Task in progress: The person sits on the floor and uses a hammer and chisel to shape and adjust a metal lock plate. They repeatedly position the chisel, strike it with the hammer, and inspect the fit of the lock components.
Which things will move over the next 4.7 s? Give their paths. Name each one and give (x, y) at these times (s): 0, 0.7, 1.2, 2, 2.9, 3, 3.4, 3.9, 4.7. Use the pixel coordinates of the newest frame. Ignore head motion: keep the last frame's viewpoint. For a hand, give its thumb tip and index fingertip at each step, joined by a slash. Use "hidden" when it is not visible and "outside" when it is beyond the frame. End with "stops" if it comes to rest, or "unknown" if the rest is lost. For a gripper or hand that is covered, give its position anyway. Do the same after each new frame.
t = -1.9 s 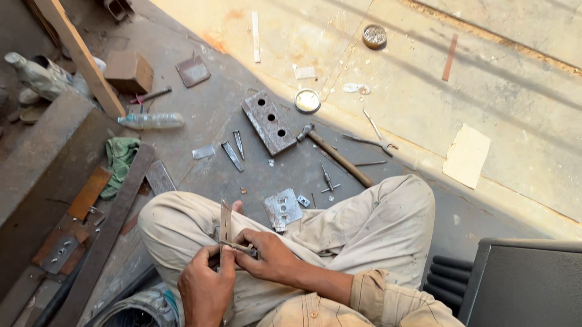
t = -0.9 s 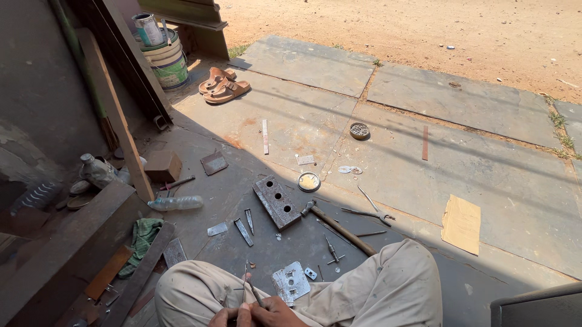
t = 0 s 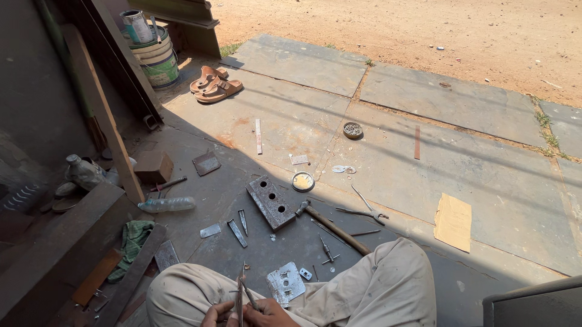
long metal lock plate with lock box: (240, 300) (235, 314) (234, 321) outside outside (241, 325) (245, 322) stops
left hand: (234, 306)/(231, 297) (228, 319)/(228, 314) (228, 320)/(229, 311) (228, 320)/(228, 307) (230, 318)/(230, 306) (230, 316)/(229, 305) (232, 317)/(229, 302) (236, 310)/(228, 304) (233, 312)/(229, 305)
right hand: (244, 308)/(245, 320) (243, 312)/(246, 325) (240, 313)/outside (240, 316)/outside (245, 312)/outside (247, 313)/outside (248, 311)/outside (249, 309)/(253, 322) (250, 311)/outside

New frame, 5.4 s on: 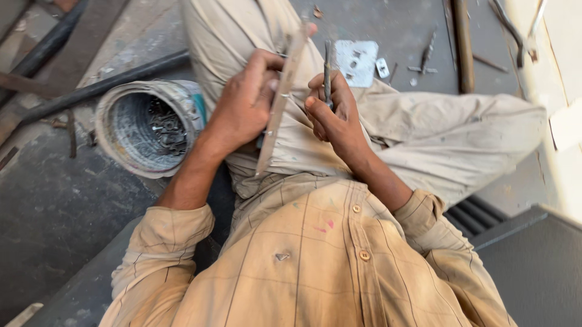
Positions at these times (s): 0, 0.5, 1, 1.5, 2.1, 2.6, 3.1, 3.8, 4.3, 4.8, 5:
long metal lock plate with lock box: (280, 100) (285, 111) (403, 113) (380, 113) (381, 93) (284, 45) (284, 66) (295, 76) (295, 79) (298, 75) (301, 76)
slim metal screwdriver: (327, 77) (342, 73) (482, 69) (448, 69) (457, 52) (389, 41) (330, 74) (337, 77) (336, 85) (340, 80) (349, 92)
left hand: (277, 79)/(281, 65) (285, 92)/(286, 75) (400, 103)/(398, 108) (381, 98)/(389, 107) (379, 76)/(388, 91) (269, 26)/(319, 28) (283, 51)/(304, 52) (295, 42)/(312, 54) (298, 44)/(311, 62) (300, 42)/(308, 44) (301, 43)/(308, 50)
right hand: (309, 99)/(312, 94) (323, 83)/(316, 69) (466, 78)/(440, 80) (439, 72)/(418, 81) (440, 57)/(413, 64) (384, 81)/(392, 44) (361, 96)/(354, 75) (364, 103)/(358, 82) (362, 99)/(359, 95) (357, 91)/(365, 90) (357, 94)/(358, 93)

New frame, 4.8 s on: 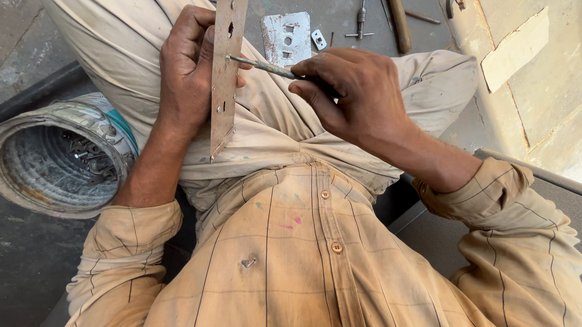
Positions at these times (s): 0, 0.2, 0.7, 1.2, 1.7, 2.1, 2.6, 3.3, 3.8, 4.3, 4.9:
long metal lock plate with lock box: (226, 68) (229, 68) (226, 68) (225, 70) (225, 70) (225, 70) (234, 69) (237, 64) (230, 49) (312, 9) outside
slim metal screwdriver: (271, 68) (284, 80) (270, 74) (269, 66) (270, 66) (268, 75) (274, 80) (272, 78) (289, 43) outside outside
left hand: (216, 29)/(228, 29) (218, 30)/(230, 37) (216, 27)/(228, 32) (212, 26)/(228, 27) (212, 23)/(229, 32) (216, 26)/(229, 35) (220, 30)/(234, 35) (215, 34)/(228, 35) (209, 31)/(219, 16) outside unknown
right hand: (291, 78)/(301, 74) (293, 82)/(295, 78) (295, 83)/(296, 80) (289, 80)/(297, 72) (299, 86)/(301, 72) (294, 77)/(303, 77) (288, 102)/(302, 87) (290, 94)/(293, 82) (306, 67)/(308, 57) (367, 37)/(311, 32) outside

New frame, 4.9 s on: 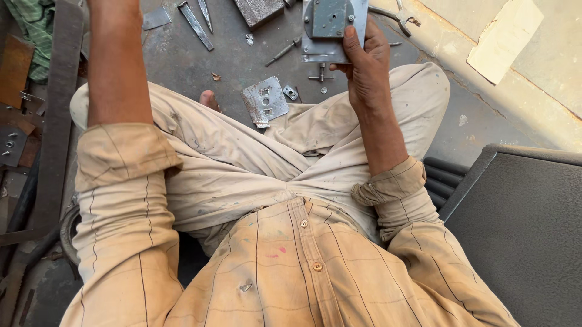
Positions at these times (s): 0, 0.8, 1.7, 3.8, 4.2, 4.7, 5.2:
long metal lock plate with lock box: (333, 20) (253, 6) (271, 7) (271, 7) (271, 7) (271, 7) outside
wooden-handled hammer: (349, 56) (349, 56) hidden (307, 26) (308, 20) (334, 37) (360, 4)
flat steel chisel: (195, 25) hidden hidden hidden hidden outside outside
right hand: (347, 31)/(341, 15) (274, 10)/(285, 5) unknown

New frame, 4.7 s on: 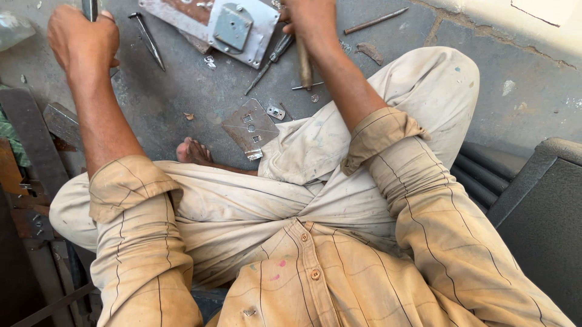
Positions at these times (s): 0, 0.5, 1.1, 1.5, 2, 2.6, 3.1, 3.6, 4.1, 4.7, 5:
long metal lock plate with lock box: (214, 20) (219, 19) (98, 20) (120, 245) (218, 249) (213, 261) (223, 249) (227, 246) (228, 232) (228, 235) (226, 247)
wooden-handled hammer: (303, 45) (322, 2) (288, 166) (288, 166) (288, 166) (288, 166) (288, 166) (288, 166) (288, 166) (288, 166) hidden
flat steel chisel: (90, 9) (107, 33) hidden hidden hidden hidden hidden hidden hidden hidden hidden
square metal cover plate with cutouts: (251, 127) (251, 127) (251, 127) (253, 111) (237, 151) (229, 168) (240, 167) (237, 161) (233, 157) (236, 162) (234, 173)
left hand: (108, 14)/(99, 30) outside outside (69, 84)/(103, 75) (192, 127)/(221, 121) (171, 135)/(230, 120) (197, 128)/(237, 122) (197, 122)/(234, 114) (225, 135)/(237, 127) (231, 141)/(244, 140) (244, 163)/(229, 146)
right hand: outside outside (258, 129)/(233, 92) (250, 83)/(249, 79) (265, 128)/(260, 96) (249, 134)/(240, 121) (256, 128)/(246, 122) (258, 125)/(252, 119) (257, 166)/(246, 120) (264, 187)/(252, 128) (261, 189)/(251, 138)

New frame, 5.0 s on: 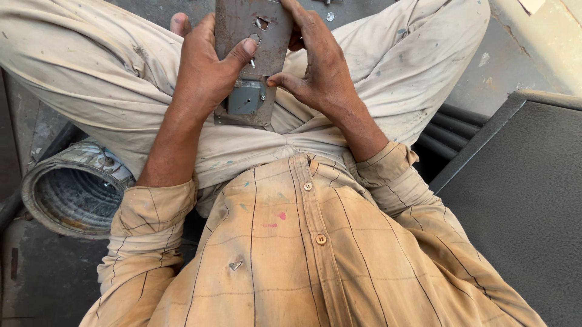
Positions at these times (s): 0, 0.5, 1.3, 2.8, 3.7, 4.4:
long metal lock plate with lock box: (246, 96) (239, 103) (231, 133) (232, 161) (239, 159) (215, 170)
square metal cover plate with cutouts: (255, 38) (246, 42) (242, 61) (234, 95) (238, 90) (202, 101)
left hand: (260, 41)/(241, 27) (210, 21)/(219, 40) (189, 41)/(200, 77) (149, 84)/(191, 107) (188, 97)/(184, 65) (98, 76)/(183, 80)
right hand: (264, 87)/outside (260, 89)/(278, 11) (265, 117)/(278, 25) (257, 154)/(277, 60) (259, 134)/(271, 54) (227, 171)/(218, 58)

